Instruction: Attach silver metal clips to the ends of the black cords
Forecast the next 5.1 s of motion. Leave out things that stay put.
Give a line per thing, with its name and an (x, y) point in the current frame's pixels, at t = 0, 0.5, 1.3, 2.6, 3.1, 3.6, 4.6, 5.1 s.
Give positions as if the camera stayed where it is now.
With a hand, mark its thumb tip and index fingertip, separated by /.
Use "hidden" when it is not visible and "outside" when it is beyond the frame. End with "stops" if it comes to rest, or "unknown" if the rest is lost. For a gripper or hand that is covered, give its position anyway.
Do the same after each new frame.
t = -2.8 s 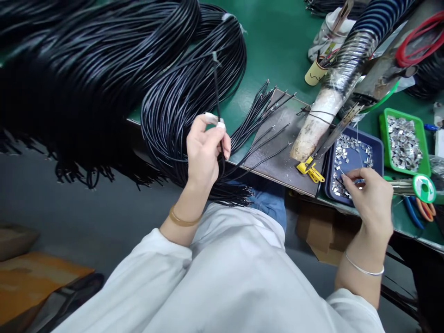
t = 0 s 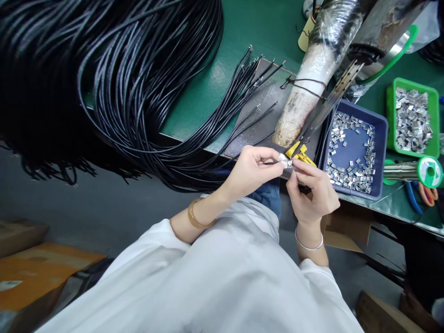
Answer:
right hand: (290, 173)/(291, 178) (291, 170)/(294, 170) (291, 172)/(293, 173) (293, 169)/(295, 168) (294, 171)/(298, 176) (293, 170)/(296, 171) (293, 169)/(295, 170) (294, 170)/(297, 174)

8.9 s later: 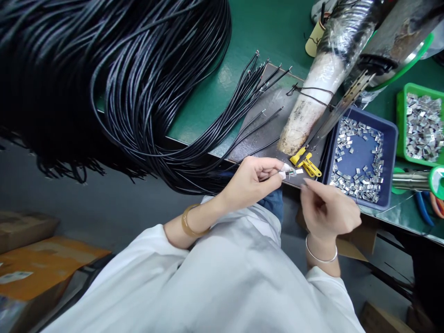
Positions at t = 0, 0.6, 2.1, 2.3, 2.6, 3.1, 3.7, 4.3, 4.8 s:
black cord: (271, 175) (268, 182) (274, 199) (259, 184) hidden hidden hidden hidden hidden
black cord: (262, 149) (262, 149) (262, 149) (262, 149) (242, 140) (258, 152) (278, 178) (279, 183) (278, 179)
silver metal clip: (299, 171) (296, 174) (291, 202) hidden hidden hidden hidden hidden hidden
silver metal clip: hidden hidden hidden hidden hidden (358, 172) (301, 175) (294, 179) (297, 182)
thin silver solder wire: (312, 171) (327, 170) hidden hidden (363, 138) (369, 140) (315, 157) (311, 162) (307, 170)
left hand: (287, 176)/(292, 181) (288, 183)/(289, 184) (282, 204)/(282, 207) (275, 188)/(276, 180) (247, 136)/(251, 136) (261, 153)/(259, 153) (296, 182)/(289, 184) (299, 195)/(289, 196) (296, 189)/(294, 189)
right hand: (299, 184)/(301, 178) (317, 186)/(323, 174) unknown

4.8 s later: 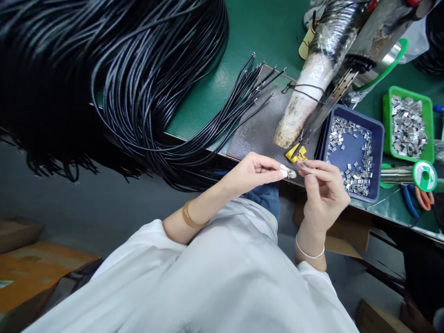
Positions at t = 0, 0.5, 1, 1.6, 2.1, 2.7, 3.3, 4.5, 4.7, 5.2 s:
black cord: (274, 170) (271, 164) (271, 162) (273, 158) (272, 160) (271, 165) (268, 162) (267, 173) (264, 170) (270, 165)
silver metal clip: (292, 174) (290, 167) (289, 163) (292, 162) (292, 163) (290, 165) (291, 158) (289, 174) (292, 166) (291, 161)
thin silver solder wire: (302, 163) (299, 170) (295, 167) hidden hidden (294, 164) hidden hidden hidden (293, 165)
left hand: (291, 180)/(290, 181) (290, 171)/(286, 173) (288, 167)/(288, 169) (289, 163)/(290, 165) (290, 167)/(291, 167) (288, 172)/(285, 175) (286, 163)/(287, 165) (283, 176)/(291, 175) (284, 169)/(287, 171) (288, 162)/(285, 168)
right hand: (305, 176)/(303, 172) (299, 175)/(301, 176) (294, 173)/(297, 177) (293, 172)/(297, 175) (293, 170)/(296, 172) (293, 170)/(294, 170) (292, 169)/(294, 168) (295, 176)/(297, 175) (326, 179)/(340, 170) (293, 171)/(296, 173)

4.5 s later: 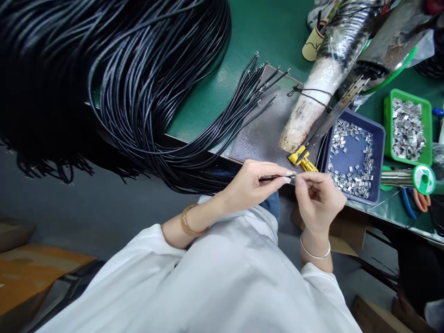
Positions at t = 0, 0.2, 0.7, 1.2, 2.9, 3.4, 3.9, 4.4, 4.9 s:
black cord: (271, 178) (268, 174) (274, 169) (273, 171) (277, 190) hidden hidden hidden hidden
black cord: hidden hidden hidden hidden hidden hidden hidden (168, 115) (296, 212)
bunch of black cords: (231, 117) (231, 117) (231, 117) (231, 117) (231, 117) (224, 124) (186, 112) (232, 129) (232, 129)
silver metal clip: (293, 178) (296, 170) (295, 165) (295, 165) (290, 192) hidden hidden hidden hidden
thin silver solder wire: hidden hidden (297, 169) (297, 168) hidden (365, 137) (363, 144) (361, 151) (353, 143)
left hand: (287, 180)/(295, 179) (288, 173)/(290, 175) (292, 166)/(289, 172) (294, 165)/(289, 170) (281, 192)/(284, 196) (219, 159)/(217, 132) (189, 145)/(188, 116) (188, 121)/(189, 111) (297, 219)/(300, 214)
right hand: (299, 180)/(301, 179) (331, 184)/(346, 176) (297, 174)/(300, 177) (294, 174)/(298, 175) unknown

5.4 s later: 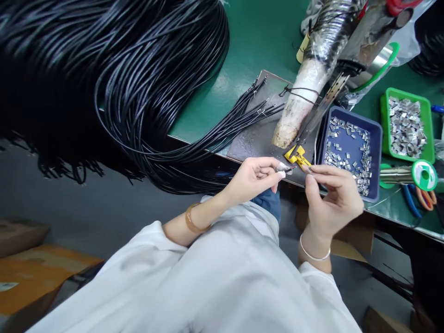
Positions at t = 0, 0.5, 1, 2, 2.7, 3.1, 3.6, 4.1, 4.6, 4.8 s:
black cord: (275, 171) (276, 173) (277, 180) (273, 171) (269, 169) (267, 165) stops
silver metal clip: (307, 170) (294, 172) (290, 181) (289, 174) (285, 170) (288, 165) stops
left hand: (287, 175)/(287, 175) (293, 177)/(284, 188) (290, 188)/(284, 194) (288, 176)/(285, 179) (285, 173)/(281, 174) (287, 167)/(286, 170) (289, 162)/(284, 166) (286, 162)/(287, 166) (287, 161)/(286, 166) (286, 164)/(284, 168)
right hand: (309, 177)/(313, 180) (295, 174)/(294, 172) (290, 182)/(290, 181) (295, 179)/(294, 173) (294, 178)/(294, 177) (288, 175)/(291, 178) (289, 170)/(292, 174) stops

